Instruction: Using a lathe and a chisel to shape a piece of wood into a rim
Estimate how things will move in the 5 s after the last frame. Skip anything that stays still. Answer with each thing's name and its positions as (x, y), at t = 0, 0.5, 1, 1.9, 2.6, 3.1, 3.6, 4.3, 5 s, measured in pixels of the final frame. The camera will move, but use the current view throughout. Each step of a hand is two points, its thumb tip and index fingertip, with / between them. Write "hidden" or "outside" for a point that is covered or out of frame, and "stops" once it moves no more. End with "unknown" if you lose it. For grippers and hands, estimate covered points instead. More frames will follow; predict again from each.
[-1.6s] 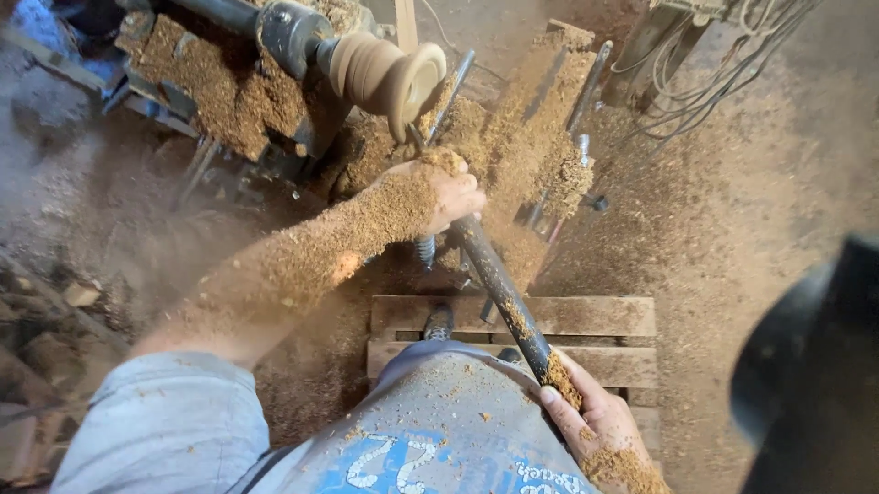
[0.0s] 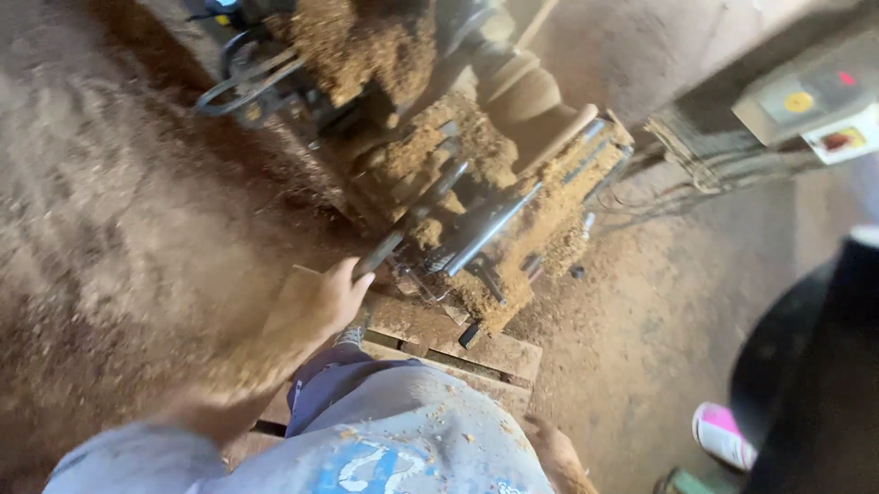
dark metal-handled chisel with narrow tip: (405, 226) (449, 194) hidden hidden hidden hidden hidden hidden hidden
long metal-handled chisel with wide tip: hidden hidden hidden hidden (443, 413) (864, 228) (660, 224) (644, 181) (643, 174)
left hand: (370, 276)/(363, 267) (420, 237)/(414, 209) (408, 295)/(391, 277) (431, 260)/(422, 260) (502, 478)/(498, 485) (714, 337)/(704, 322) (705, 228)/(751, 235) (645, 152)/(634, 165) (628, 155)/(625, 151)

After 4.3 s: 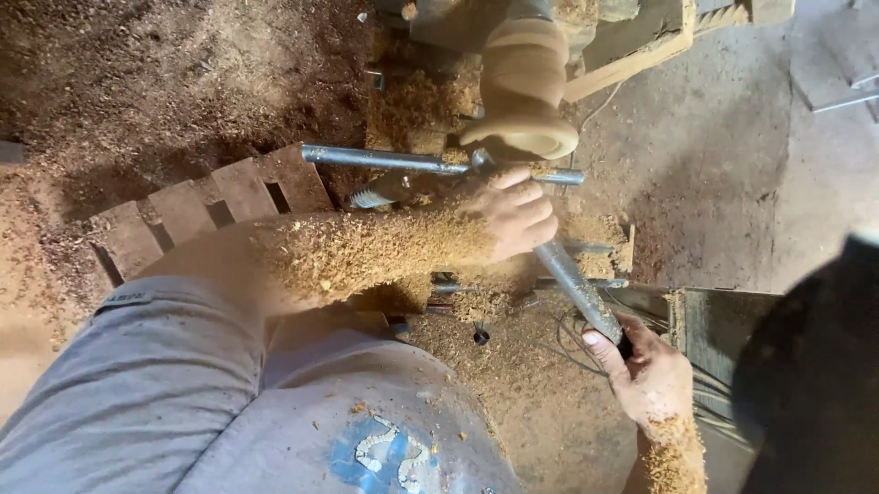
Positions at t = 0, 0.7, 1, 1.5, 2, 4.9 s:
long metal-handled chisel with wide tip: (554, 257) (557, 248) (559, 246) (557, 245) (554, 241) (498, 293)
left hand: (567, 213)/(547, 218) (554, 210)/(553, 201) (556, 209)/(558, 199) (545, 216)/(554, 196) (486, 148)/(481, 175) (524, 214)/(517, 223)
right hand: (593, 340)/(607, 317) (599, 326)/(614, 304) (601, 328)/(618, 306) (600, 325)/(613, 313) (600, 324)/(616, 310) (485, 428)/(504, 370)

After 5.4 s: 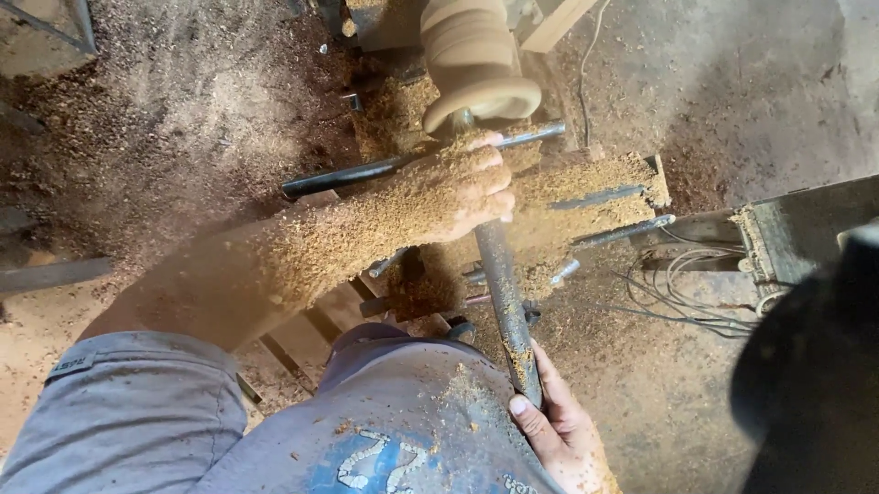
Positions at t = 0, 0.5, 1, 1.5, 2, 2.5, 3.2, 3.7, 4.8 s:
left hand: (507, 203)/(508, 205) (516, 196)/(511, 199) (508, 196)/(511, 200) (502, 197)/(501, 206) (443, 155)/(442, 169) (432, 154)/(448, 156) (419, 168)/(454, 155) (443, 162)/(465, 145) (448, 173)/(478, 151)

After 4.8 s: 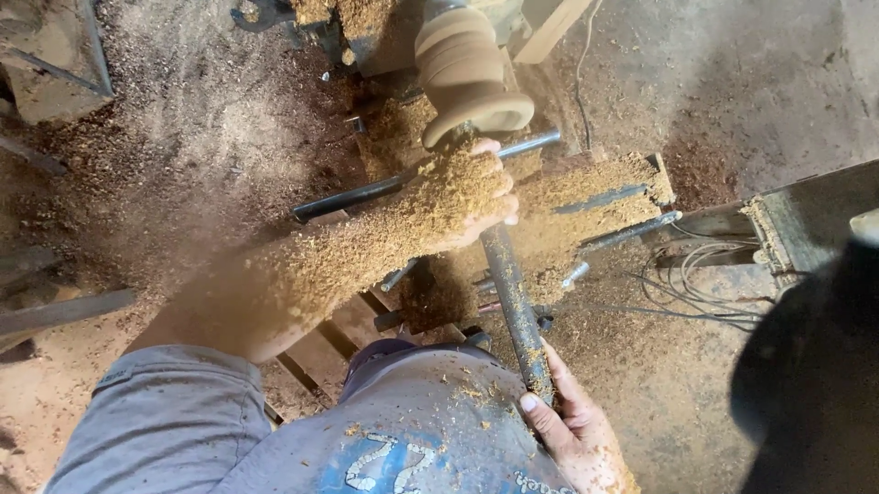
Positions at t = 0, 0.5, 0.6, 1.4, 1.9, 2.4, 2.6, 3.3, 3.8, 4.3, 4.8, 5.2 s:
long metal-handled chisel with wide tip: (504, 270) (498, 284) (497, 284) (501, 276) (502, 267) (498, 277) (492, 286) (487, 297) (489, 294) (491, 279) (496, 277) (495, 272)
left hand: (453, 187)/(479, 165) (430, 189)/(465, 171) (450, 178)/(470, 171) (432, 173)/(472, 160) (427, 182)/(473, 155) (437, 190)/(469, 166) (442, 185)/(469, 174) (459, 192)/(471, 213) (482, 164)/(458, 228) (439, 162)/(463, 166) (439, 165)/(468, 164) (430, 167)/(463, 156)
right hand: (525, 402)/(534, 342) (519, 417)/(528, 354) (520, 420)/(529, 357) (518, 409)/(528, 347) (518, 399)/(526, 339) (514, 407)/(524, 346) (509, 419)/(520, 357) (504, 431)/(515, 367) (505, 424)/(517, 361) (506, 414)/(518, 352) (511, 409)/(524, 347) (511, 402)/(524, 343)

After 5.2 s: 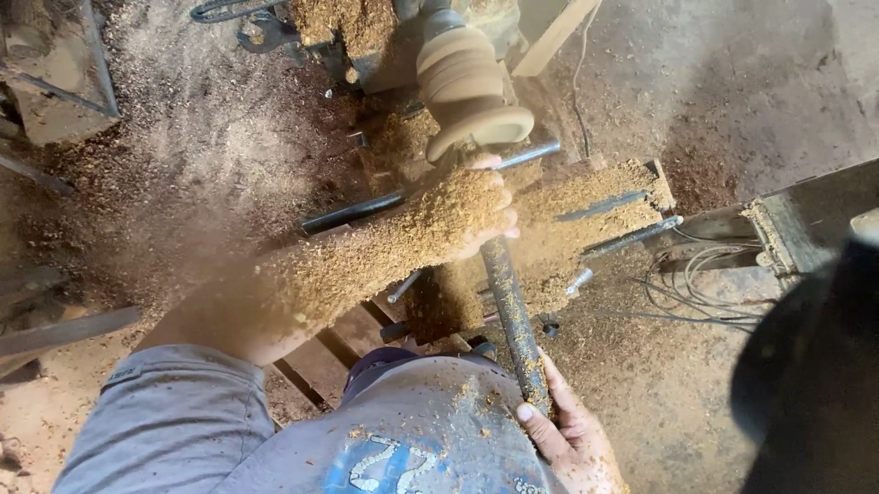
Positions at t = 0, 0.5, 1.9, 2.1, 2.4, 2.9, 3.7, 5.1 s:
long metal-handled chisel with wide tip: (503, 281) (505, 277) (502, 294) (502, 297) (500, 297) (497, 298) (498, 294) (506, 278)
left hand: (437, 180)/(469, 169) (439, 176)/(474, 165) (468, 207)/(460, 213) (445, 192)/(471, 186) (468, 193)/(466, 211) (469, 198)/(469, 209) (439, 188)/(466, 186) (433, 195)/(473, 169)
right hand: (522, 411)/(533, 351) (524, 405)/(533, 345) (527, 429)/(536, 363) (528, 429)/(535, 364) (526, 431)/(535, 367) (525, 435)/(535, 371) (524, 427)/(531, 365) (526, 408)/(535, 349)

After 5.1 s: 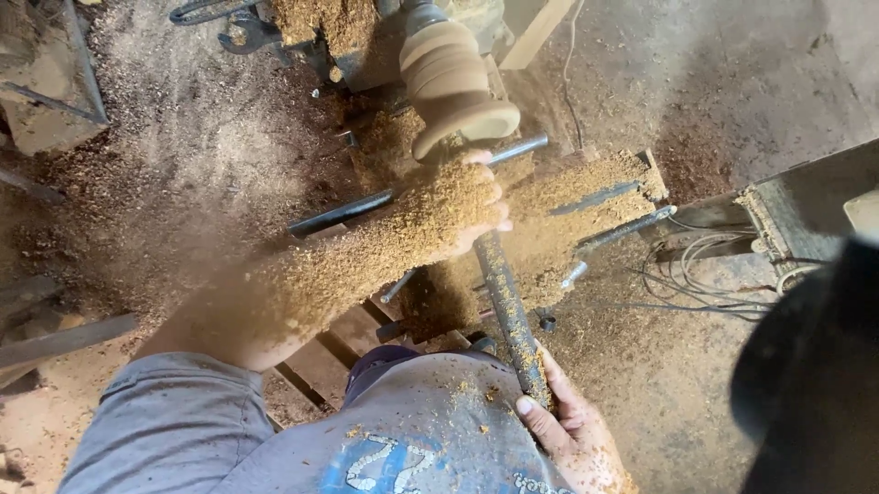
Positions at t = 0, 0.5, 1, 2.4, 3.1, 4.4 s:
long metal-handled chisel with wide tip: (499, 274) (497, 280) (491, 291) (488, 321) (378, 421) (433, 156)
left hand: (422, 192)/(461, 165) (440, 211)/(457, 195) (441, 208)/(462, 203) (482, 287)/(458, 275) (317, 434)/(297, 463) (384, 192)/(377, 173)
right hand: (522, 404)/(530, 344) (521, 411)/(528, 347) (519, 424)/(526, 359) (547, 464)/(546, 392) (525, 436)/(512, 373) unknown

